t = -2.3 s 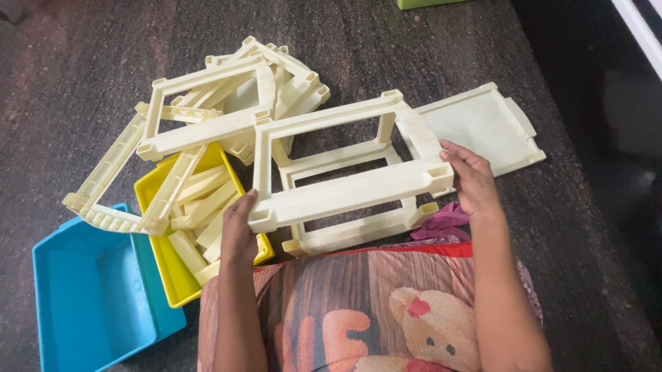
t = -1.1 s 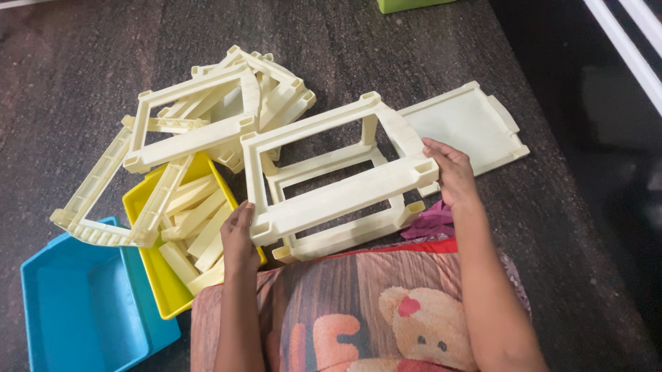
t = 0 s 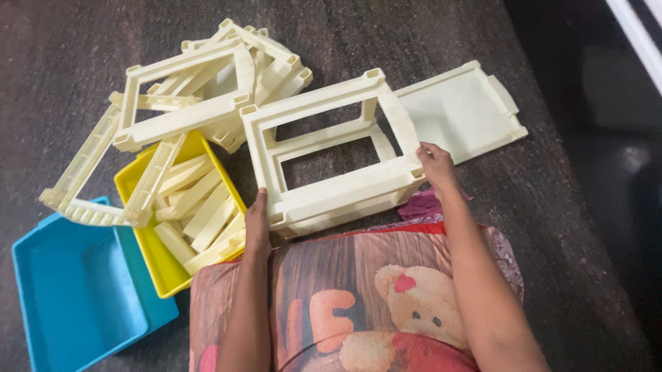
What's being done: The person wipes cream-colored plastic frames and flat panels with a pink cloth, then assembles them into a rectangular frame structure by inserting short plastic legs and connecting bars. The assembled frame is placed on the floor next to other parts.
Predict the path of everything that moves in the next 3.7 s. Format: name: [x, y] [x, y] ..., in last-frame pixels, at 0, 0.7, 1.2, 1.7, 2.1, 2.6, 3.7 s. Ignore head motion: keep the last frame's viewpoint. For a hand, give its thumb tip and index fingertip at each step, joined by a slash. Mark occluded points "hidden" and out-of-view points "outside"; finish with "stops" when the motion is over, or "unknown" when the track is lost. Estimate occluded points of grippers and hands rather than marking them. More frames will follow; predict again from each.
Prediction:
cream rectangular plastic frame: [331, 148] [333, 148] [331, 148] [335, 146] [336, 154] [335, 157] [339, 166]
left hand: [262, 191]/[275, 197] [277, 197]/[286, 201] [276, 194]/[281, 203] [277, 194]/[260, 182] [277, 198]/[259, 179] [268, 177]/[254, 156] [176, 167]/[145, 143]
right hand: [419, 150]/[420, 145] [422, 148]/[419, 148] [418, 149]/[417, 158] [422, 146]/[425, 144] [419, 157]/[419, 138] [396, 149]/[406, 125] [402, 150]/[418, 119]

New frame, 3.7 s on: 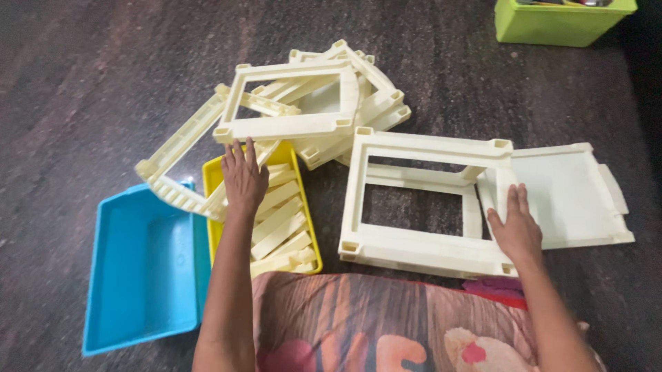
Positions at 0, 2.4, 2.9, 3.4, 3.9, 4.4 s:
bunch of cream plastic legs: hidden hidden hidden hidden [376, 186] [383, 208]
right hand: [489, 212]/[514, 185] [478, 228]/[506, 200] [482, 227]/[512, 199] [476, 224]/[506, 199] [432, 226]/[421, 212] [485, 208]/[482, 196]

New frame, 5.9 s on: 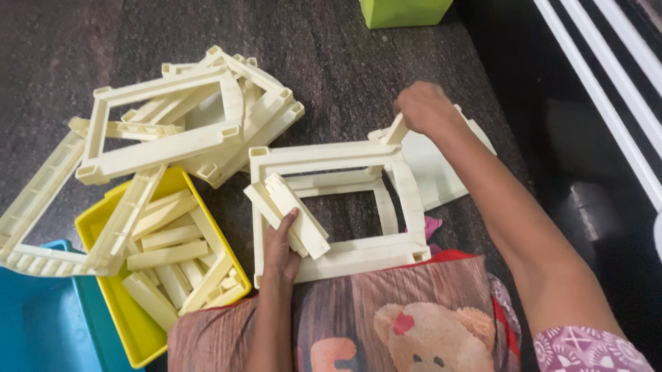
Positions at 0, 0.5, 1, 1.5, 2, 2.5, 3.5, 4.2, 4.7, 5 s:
bunch of cream plastic legs: [288, 215] [293, 210] [257, 213] [241, 213] [252, 211] [257, 210] hidden hidden hidden hidden
short cream plastic leg: [397, 128] [399, 112] stops
short cream plastic leg: hidden hidden [290, 155] [268, 133] [257, 132] [251, 125] [251, 135] stops
short cream plastic leg: hidden hidden hidden hidden hidden hidden [209, 233] [199, 230] [412, 172] [467, 215]
left hand: [295, 210]/[294, 203] [297, 209]/[299, 199] [264, 204]/[254, 197] [238, 206]/[239, 200] [255, 203]/[255, 198] [259, 204]/[254, 198] [180, 230]/[216, 216] [167, 233]/[203, 209] [193, 231]/[174, 210] [180, 269]/[162, 272]
right hand: [410, 111]/[398, 113] [313, 216]/[314, 199] [301, 170]/[306, 156] [284, 121]/[290, 128] [250, 121]/[257, 120] [246, 137]/[254, 134] [294, 271]/[298, 270] [223, 281]/[225, 248] [393, 192]/[405, 175] [446, 220]/[459, 207]

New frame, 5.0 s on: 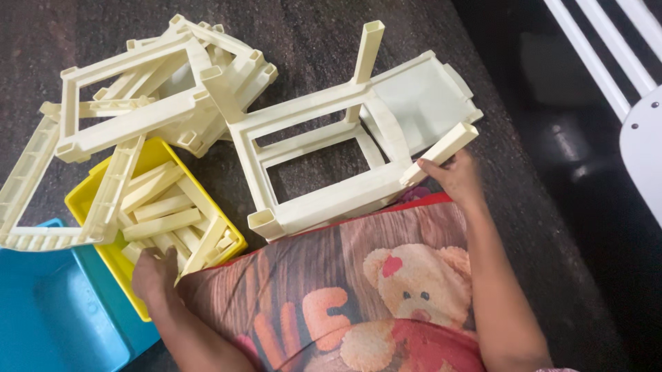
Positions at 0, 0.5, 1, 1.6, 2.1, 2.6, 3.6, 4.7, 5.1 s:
cream rectangular plastic frame: [134, 95] [134, 95] [134, 95] [134, 95] [134, 95] [134, 95] [134, 95] [71, 50] [218, 4]
short cream plastic leg: [440, 154] [426, 158] [428, 151] [428, 169] stops
left hand: [173, 247]/[156, 252] [190, 252]/[172, 254] [186, 245]/[166, 248] [216, 252]/[206, 248] [175, 254]/[163, 259] [184, 233]/[170, 238] [121, 202]/[72, 186] [158, 111]/[129, 72] [298, 128]/[304, 84]
right hand: [421, 162]/[433, 148] [408, 174]/[422, 167] [407, 168]/[425, 158] [449, 172]/[465, 157] [460, 165]/[472, 152] [463, 162]/[472, 150] [453, 121]/[454, 114] [465, 109]/[467, 104] [433, 117]/[430, 84]

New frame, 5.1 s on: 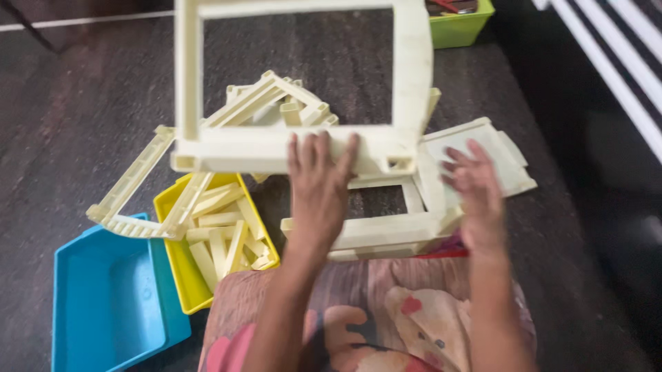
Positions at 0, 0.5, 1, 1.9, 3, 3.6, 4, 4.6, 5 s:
cream rectangular plastic frame: [300, 72] [393, 112] [378, 141] [383, 139] [381, 148] [371, 142] [365, 152] [362, 175] [352, 174]
left hand: [342, 166]/[352, 132] [290, 176]/[244, 153] [271, 189]/[267, 169] [285, 194]/[275, 173] [292, 221]/[281, 195] [285, 216]/[277, 181] [267, 163]/[257, 142] [270, 98]/[278, 106] [265, 104]/[269, 107]
right hand: [462, 173]/[469, 145] [502, 171]/[492, 152] [485, 164]/[475, 158] [496, 151]/[481, 144] [492, 159]/[483, 150] [477, 171]/[474, 155] [463, 120]/[466, 110] [434, 86]/[434, 88] [429, 88]/[421, 94]

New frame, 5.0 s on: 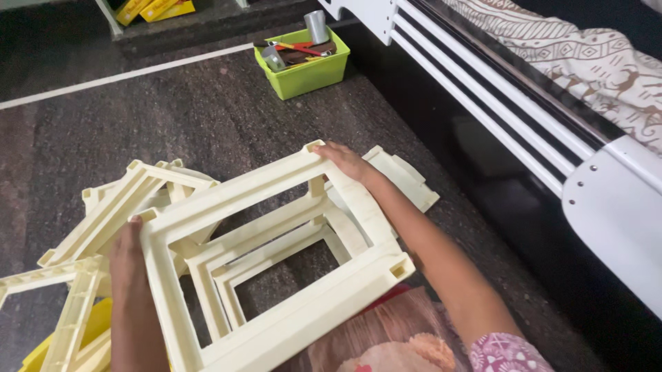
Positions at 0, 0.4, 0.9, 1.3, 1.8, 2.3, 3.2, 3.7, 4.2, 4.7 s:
cream rectangular plastic frame: [269, 258] [267, 244] [288, 267] [291, 258] [289, 259] [262, 247] stops
left hand: [136, 224]/[144, 221] [148, 216]/[154, 212] [150, 222]/[147, 214] [210, 284]/[164, 251] [201, 292]/[168, 269] outside outside outside outside/[165, 364] outside/[174, 370]
right hand: [319, 152]/[313, 156] [321, 148]/[315, 151] [328, 161]/[321, 160] [342, 205]/[347, 166] [348, 232]/[346, 193] [341, 222]/[335, 187] [340, 231]/[336, 197] [343, 230]/[341, 195] [343, 232]/[341, 197] [358, 224]/[356, 201]

